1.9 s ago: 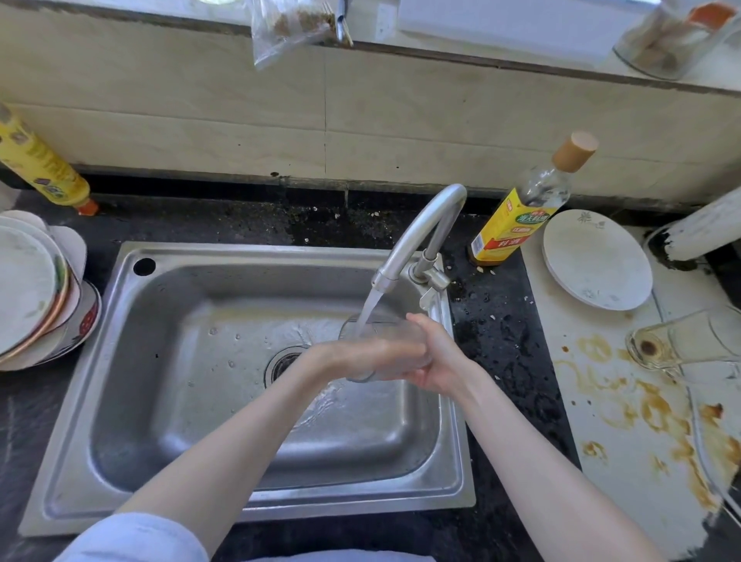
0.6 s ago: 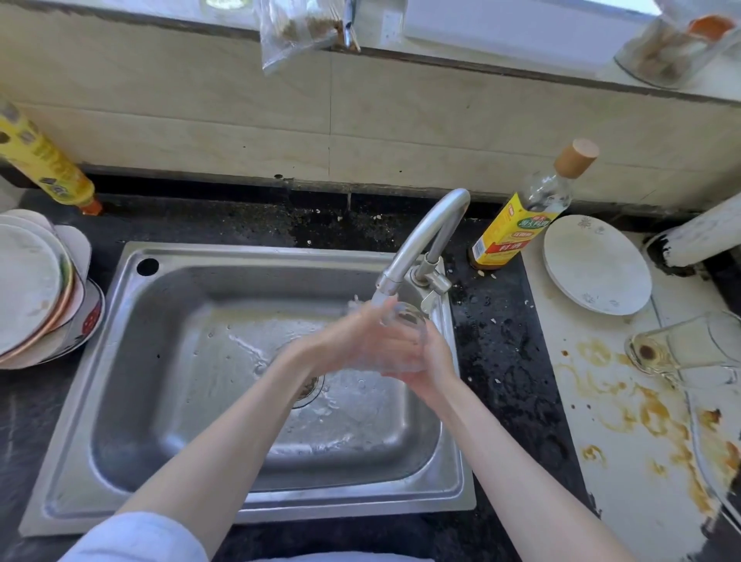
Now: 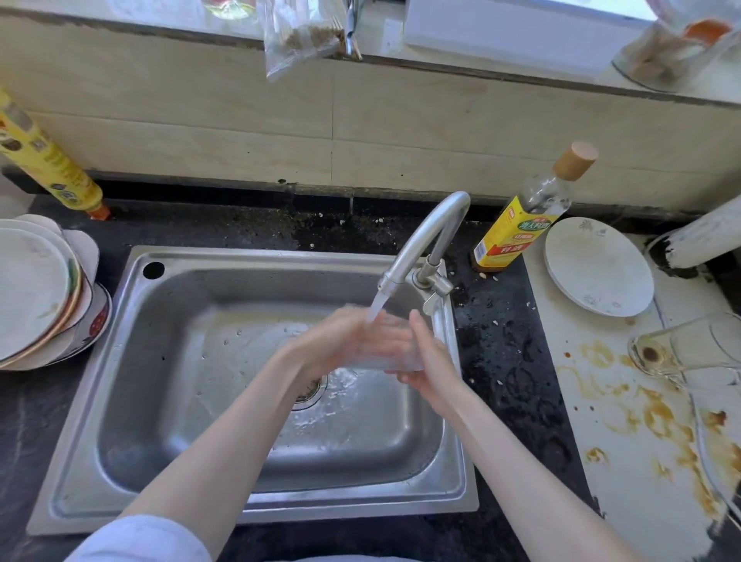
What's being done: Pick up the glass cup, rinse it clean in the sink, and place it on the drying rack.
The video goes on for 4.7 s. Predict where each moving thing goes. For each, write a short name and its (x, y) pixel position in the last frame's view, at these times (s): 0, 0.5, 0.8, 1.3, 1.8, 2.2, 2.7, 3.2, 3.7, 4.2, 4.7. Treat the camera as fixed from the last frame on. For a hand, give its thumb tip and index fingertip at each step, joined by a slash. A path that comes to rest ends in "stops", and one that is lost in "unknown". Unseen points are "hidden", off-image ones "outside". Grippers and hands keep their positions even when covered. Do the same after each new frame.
ribbed clear glass mug: (383, 344) (401, 344) (388, 347) (385, 321) (387, 326) (381, 331) (390, 323) (398, 298) (382, 334) (411, 360) (419, 403)
metal faucet handle: (438, 294) (438, 294) (438, 294) (438, 294) (438, 294) (438, 294) (440, 289) (449, 281) stops
left hand: (393, 316)/(405, 327) (389, 308)/(422, 333) (417, 364)/(400, 379) (390, 304)/(367, 329) (405, 365)/(384, 282) (401, 367)/(383, 311) (404, 359)/(381, 299) (408, 329)/(377, 273) (391, 339)/(354, 320) (416, 410)/(384, 321) (412, 428)/(400, 366)
right hand: (403, 312)/(387, 327) (415, 317)/(390, 331) (404, 321)/(382, 345) (411, 312)/(380, 325) (389, 315)/(369, 325) (424, 327)/(416, 328) (437, 302)/(422, 300) (459, 285)/(442, 286) (399, 323)/(386, 337) (392, 347)/(424, 305) (432, 379)/(423, 402)

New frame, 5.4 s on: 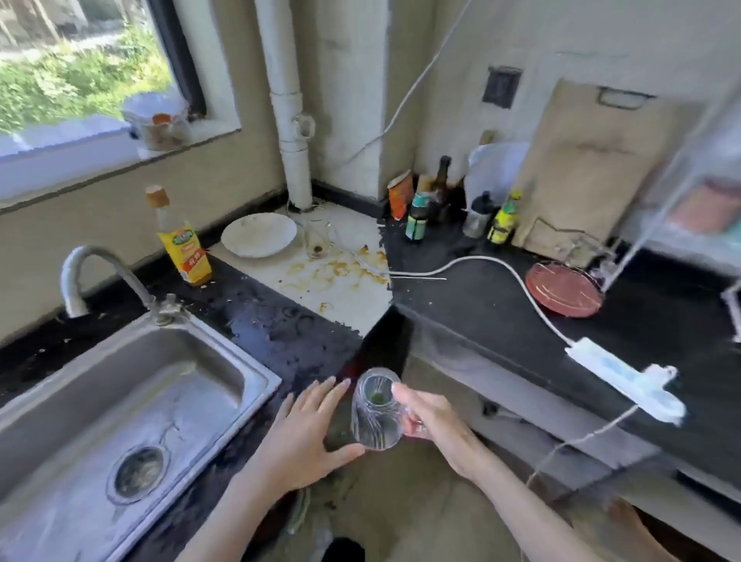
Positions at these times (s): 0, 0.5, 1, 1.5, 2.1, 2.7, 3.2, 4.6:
ribbed clear glass mug: (377, 409) outside outside outside outside outside outside hidden
left hand: (365, 445)/(350, 373) outside outside outside outside outside outside (350, 295)/(302, 279)
right hand: (386, 384)/(392, 414) outside outside outside outside outside outside (355, 252)/(347, 228)

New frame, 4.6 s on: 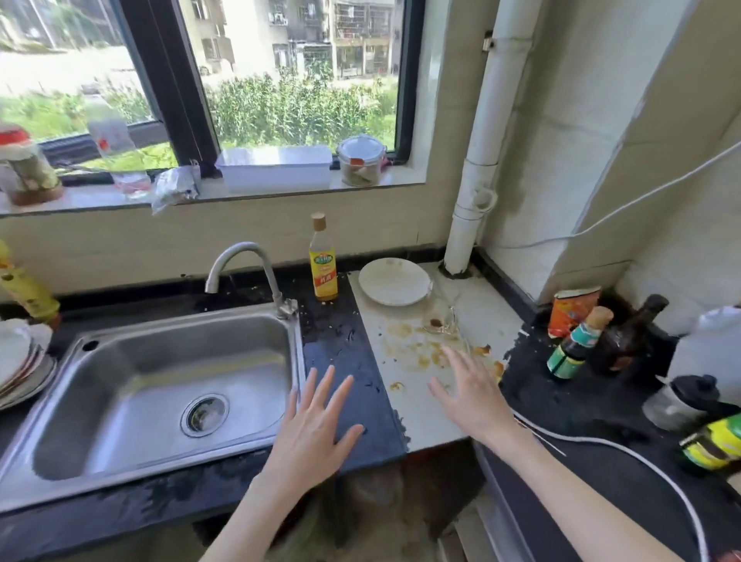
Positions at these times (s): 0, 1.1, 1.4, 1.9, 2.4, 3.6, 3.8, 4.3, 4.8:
tall smooth clear glass mug: (443, 311) (438, 300) (383, 319) (210, 338) (205, 333) (207, 334) (211, 344) (216, 340) (214, 348)
left hand: (361, 428)/(351, 368) (369, 328)/(356, 308) (336, 351)/(319, 321) (231, 363)/(223, 329) (229, 352)/(209, 325) (235, 334)/(219, 324) (229, 320)/(228, 337) (225, 330)/(218, 342) (213, 324)/(236, 351)
right hand: (427, 373)/(441, 338) (442, 312)/(442, 319) (400, 332)/(398, 342) (236, 361)/(234, 373) (278, 299)/(292, 296) (232, 329)/(231, 348) (237, 327)/(231, 337) (242, 327)/(236, 340) (242, 335)/(236, 348)

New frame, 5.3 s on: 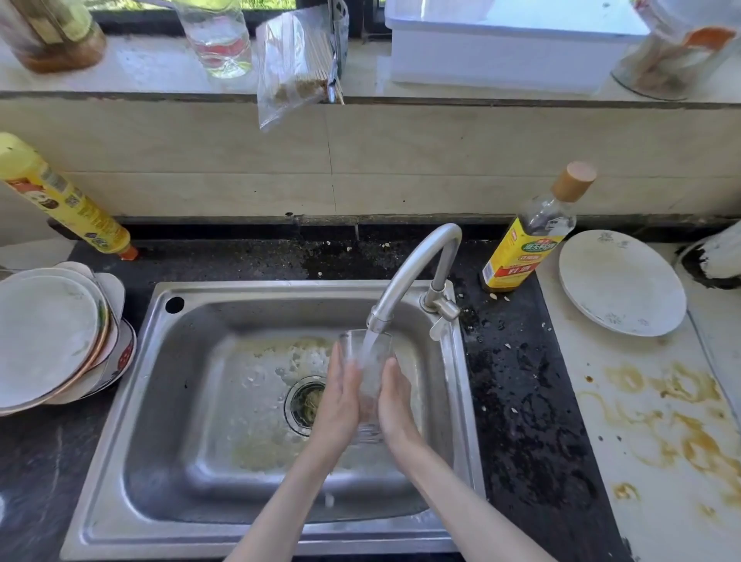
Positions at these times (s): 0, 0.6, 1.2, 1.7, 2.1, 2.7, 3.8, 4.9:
tall smooth clear glass mug: (366, 386) (377, 390) (381, 401) (391, 383) (386, 400) (366, 378) (376, 371) (390, 370)
left hand: (360, 358)/(344, 332) (365, 350)/(364, 333) (341, 346)/(357, 347) (353, 344)/(368, 351) (367, 362)/(371, 360) (331, 385)/(333, 376) (378, 390)/(385, 391) (393, 368)/(406, 363)
right hand: (390, 352)/(380, 347) (394, 344)/(347, 361) (378, 357)/(365, 367) (401, 335)/(380, 353) (374, 395)/(370, 362) (376, 379)/(386, 365) (397, 358)/(407, 383) (408, 344)/(402, 344)

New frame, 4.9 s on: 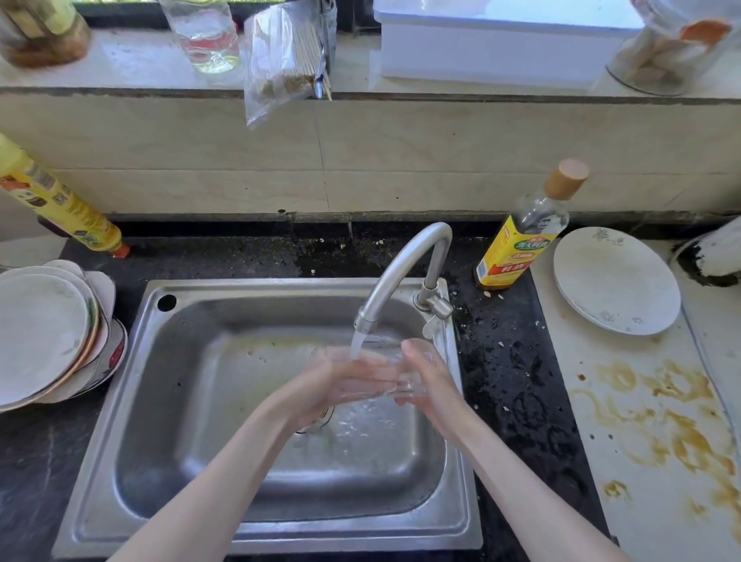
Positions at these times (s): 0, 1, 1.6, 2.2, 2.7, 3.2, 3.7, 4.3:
tall smooth clear glass mug: (380, 370) (386, 369) (389, 359) (395, 357) (403, 357) (397, 362) (388, 370) (394, 357)
left hand: (382, 368)/(396, 363) (387, 360)/(406, 363) (387, 334)/(397, 349) (369, 336)/(403, 350) (358, 333)/(386, 330) (403, 354)/(412, 359) (395, 392)/(411, 387) (372, 353)/(376, 361)
right hand: (398, 343)/(394, 343) (404, 324)/(384, 354) (407, 319)/(392, 335) (415, 327)/(401, 343) (423, 330)/(407, 348) (415, 333)/(402, 337) (404, 338)/(398, 353) (423, 334)/(409, 343)

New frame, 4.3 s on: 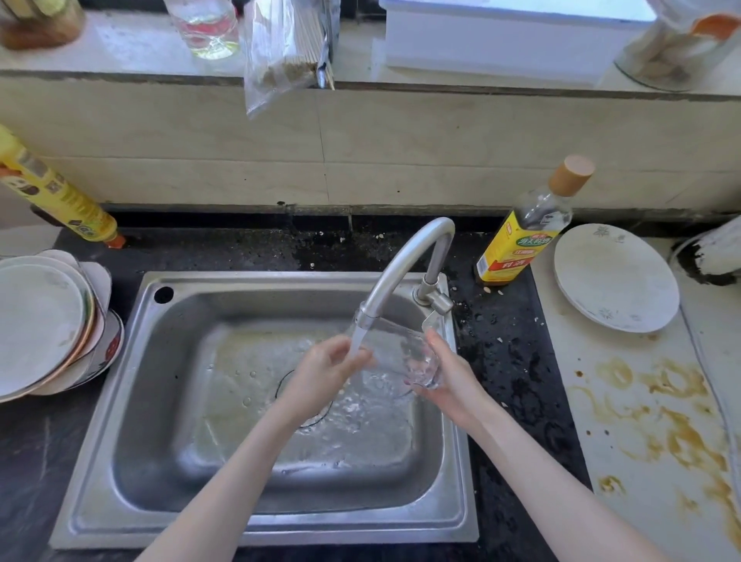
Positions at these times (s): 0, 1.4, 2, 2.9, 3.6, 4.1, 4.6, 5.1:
tall smooth clear glass mug: (394, 352) (370, 358) (371, 360) (378, 398) (364, 453) outside hidden hidden
left hand: (372, 349)/(375, 356) (382, 367)/(374, 365) (362, 344)/(361, 348) (392, 425)/(380, 362) (384, 491)/(360, 426) outside unknown
right hand: (422, 329)/(408, 339) (450, 309)/(437, 310) (415, 343)/(401, 351) (360, 413)/(369, 352) (383, 477)/(371, 487) outside unknown

